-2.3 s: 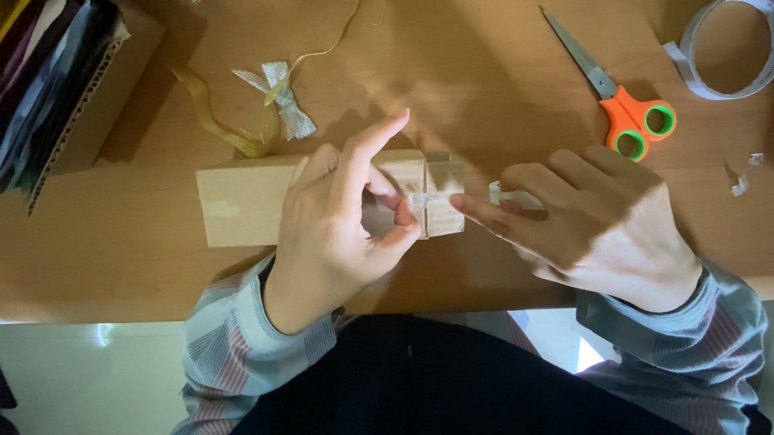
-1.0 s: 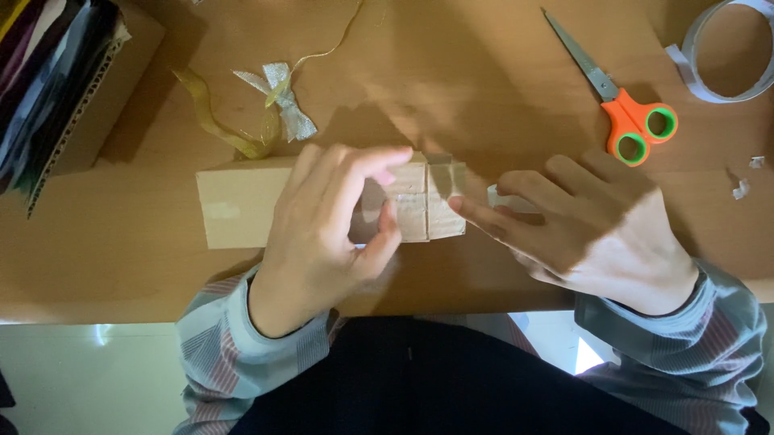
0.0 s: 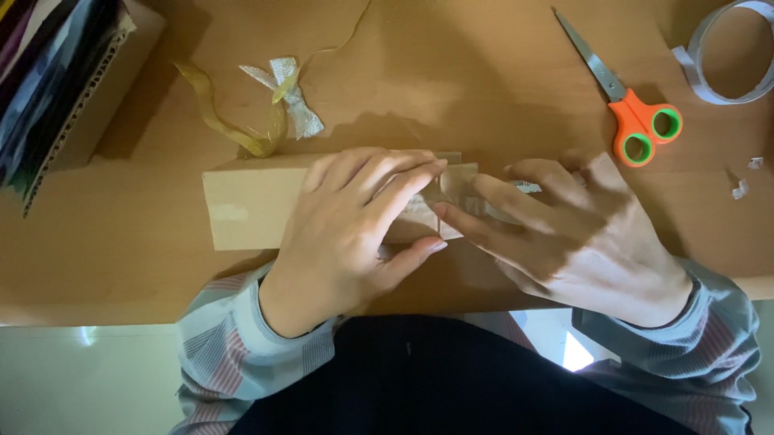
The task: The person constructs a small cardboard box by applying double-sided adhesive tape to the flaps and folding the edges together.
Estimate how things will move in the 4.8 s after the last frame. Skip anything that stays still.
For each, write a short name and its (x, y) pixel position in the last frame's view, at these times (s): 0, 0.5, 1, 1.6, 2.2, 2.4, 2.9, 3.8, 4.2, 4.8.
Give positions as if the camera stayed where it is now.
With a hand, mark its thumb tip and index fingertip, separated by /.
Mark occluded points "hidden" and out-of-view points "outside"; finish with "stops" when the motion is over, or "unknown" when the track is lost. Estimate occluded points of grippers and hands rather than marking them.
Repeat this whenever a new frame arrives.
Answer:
long brown cardboard box: (340, 203) (338, 206) (341, 206) (339, 206) (338, 208) (339, 207) (336, 206) (340, 208) (344, 211) (373, 217)
white roll of adhesive tape: (532, 197) (537, 197) (544, 199) (540, 200) (538, 201) (537, 200) (531, 200) (540, 205) (546, 204) (597, 227)
left hand: (449, 235)/(439, 168) (447, 237)/(434, 166) (451, 237)/(438, 171) (451, 240)/(440, 166) (448, 241)/(438, 171) (451, 241)/(438, 174) (449, 243)/(437, 175) (447, 242)/(439, 172) (461, 255)/(446, 171) (464, 258)/(475, 199)
right hand: (473, 214)/(446, 201) (493, 214)/(450, 198) (475, 225)/(441, 196) (437, 224)/(419, 194) (466, 227)/(436, 203) (459, 230)/(435, 203) (451, 250)/(424, 205) (498, 200)/(456, 203) (524, 193)/(491, 200) (560, 260)/(571, 225)

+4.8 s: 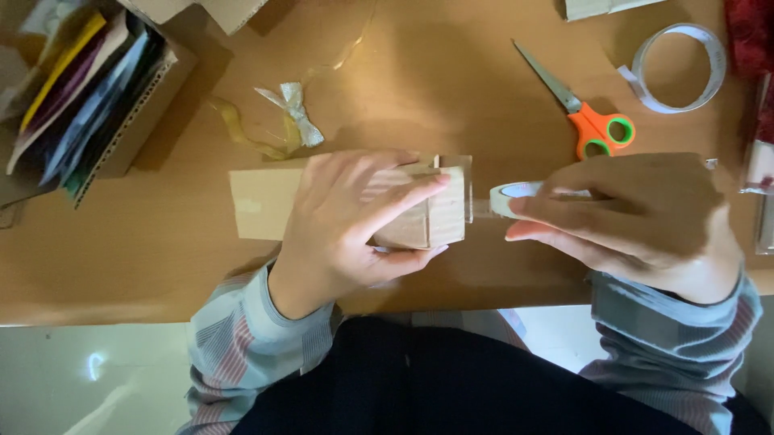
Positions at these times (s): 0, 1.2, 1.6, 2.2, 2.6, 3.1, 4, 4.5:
long brown cardboard box: (357, 202) (353, 233) (345, 254) (345, 252) (350, 249) (355, 253) (357, 256) (359, 258)
white roll of adhesive tape: (542, 199) (518, 255) (501, 267) (497, 261) (495, 257) (494, 268) (499, 271) (500, 282)
left hand: (440, 241)/(440, 181) (381, 284)/(363, 180) (377, 284)/(360, 188) (368, 273)/(393, 192) (402, 284)/(388, 202) (404, 290)/(400, 199) (406, 290)/(409, 205) (411, 288)/(419, 215)
right hand: (515, 231)/(520, 198) (432, 303)/(424, 265) (406, 336)/(401, 292) (399, 325)/(395, 283) (405, 308)/(390, 276) (417, 324)/(397, 304) (403, 305)/(387, 277) (401, 305)/(413, 296)

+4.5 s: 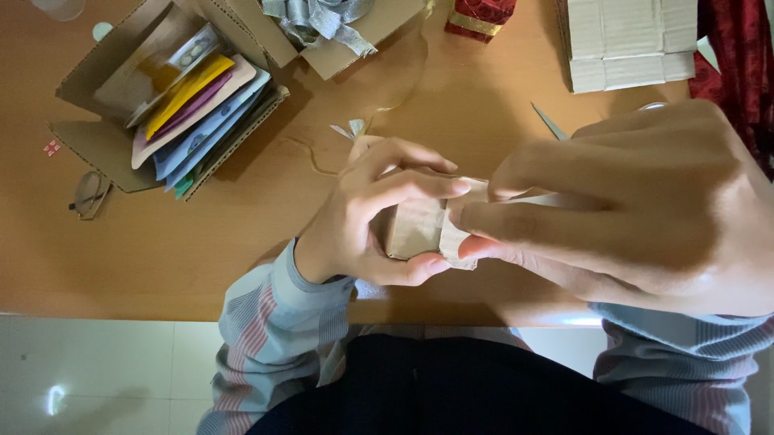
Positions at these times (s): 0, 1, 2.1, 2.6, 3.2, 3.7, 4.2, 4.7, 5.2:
white roll of adhesive tape: (547, 202) (544, 206) (535, 208) (545, 207) (551, 212) (549, 215) (547, 213) (546, 217) (538, 219)
left hand: (447, 259)/(460, 194) (457, 255)/(437, 165) (446, 250)/(448, 173) (440, 243)/(446, 176) (432, 243)/(433, 180) (430, 245)/(441, 175) (428, 252)/(440, 174) (428, 262)/(433, 173) (428, 246)/(432, 177)
right hand: (473, 221)/(477, 223) (470, 222)/(473, 214) (460, 241)/(475, 217) (480, 225)/(490, 209) (581, 187)/(499, 208) (548, 207)/(497, 207) (574, 187)/(498, 199) (529, 207)/(490, 205) (539, 212)/(489, 210)

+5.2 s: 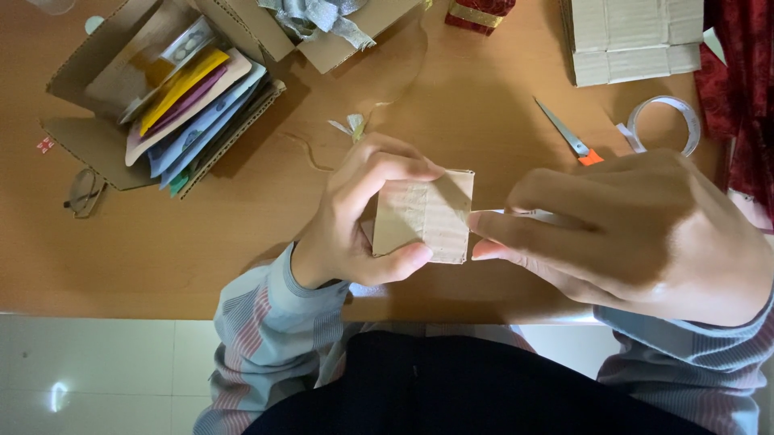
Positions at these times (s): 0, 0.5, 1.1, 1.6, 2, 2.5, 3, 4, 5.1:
long brown cardboard box: (415, 211) (415, 210) (416, 212) (415, 212) (417, 211) (415, 211) (415, 211) (412, 220) (448, 243)
white roll of adhesive tape: (539, 217) (540, 216) (533, 219) (526, 220) (522, 220) (518, 217) (517, 213) (509, 217) (506, 156)
left hand: (428, 244)/(431, 175) (428, 244)/(426, 182) (428, 245)/(429, 182) (427, 246)/(428, 180) (424, 246)/(428, 180) (428, 240)/(429, 179) (427, 240)/(428, 180) (425, 250)/(421, 185) (447, 339)/(420, 214)
right hand: (540, 209)/(490, 208) (545, 205)/(487, 208) (546, 200)/(488, 211) (508, 228)/(486, 221) (503, 231)/(481, 217) (511, 227)/(484, 215) (503, 223)/(490, 208) (479, 241)/(472, 225) (441, 306)/(483, 204)

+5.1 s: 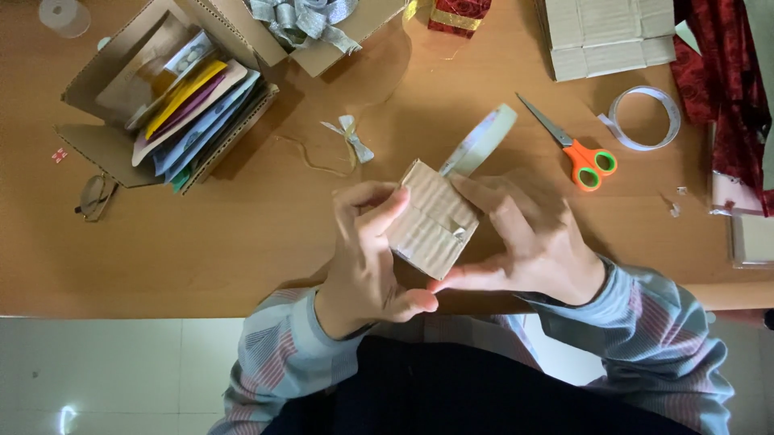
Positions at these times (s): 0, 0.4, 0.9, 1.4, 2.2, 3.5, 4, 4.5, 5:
long brown cardboard box: (429, 221) (457, 223) (457, 220) (459, 222) (461, 216) (463, 196) stops
white roll of adhesive tape: (479, 141) (479, 141) (441, 119) (448, 117) (447, 114) (446, 94) stops
left hand: (431, 307)/(401, 193) (445, 295)/(432, 222) (454, 266)/(437, 228) (439, 225)/(431, 200) (461, 268)/(440, 224) (457, 245)/(446, 200) stops
right hand: (429, 284)/(461, 185) (478, 273)/(479, 179) (474, 261)/(459, 225) (468, 269)/(460, 210) (473, 262)/(461, 207) (478, 236)/(469, 204) (475, 235)/(469, 205) (475, 242)/(470, 204) (483, 236)/(471, 206)

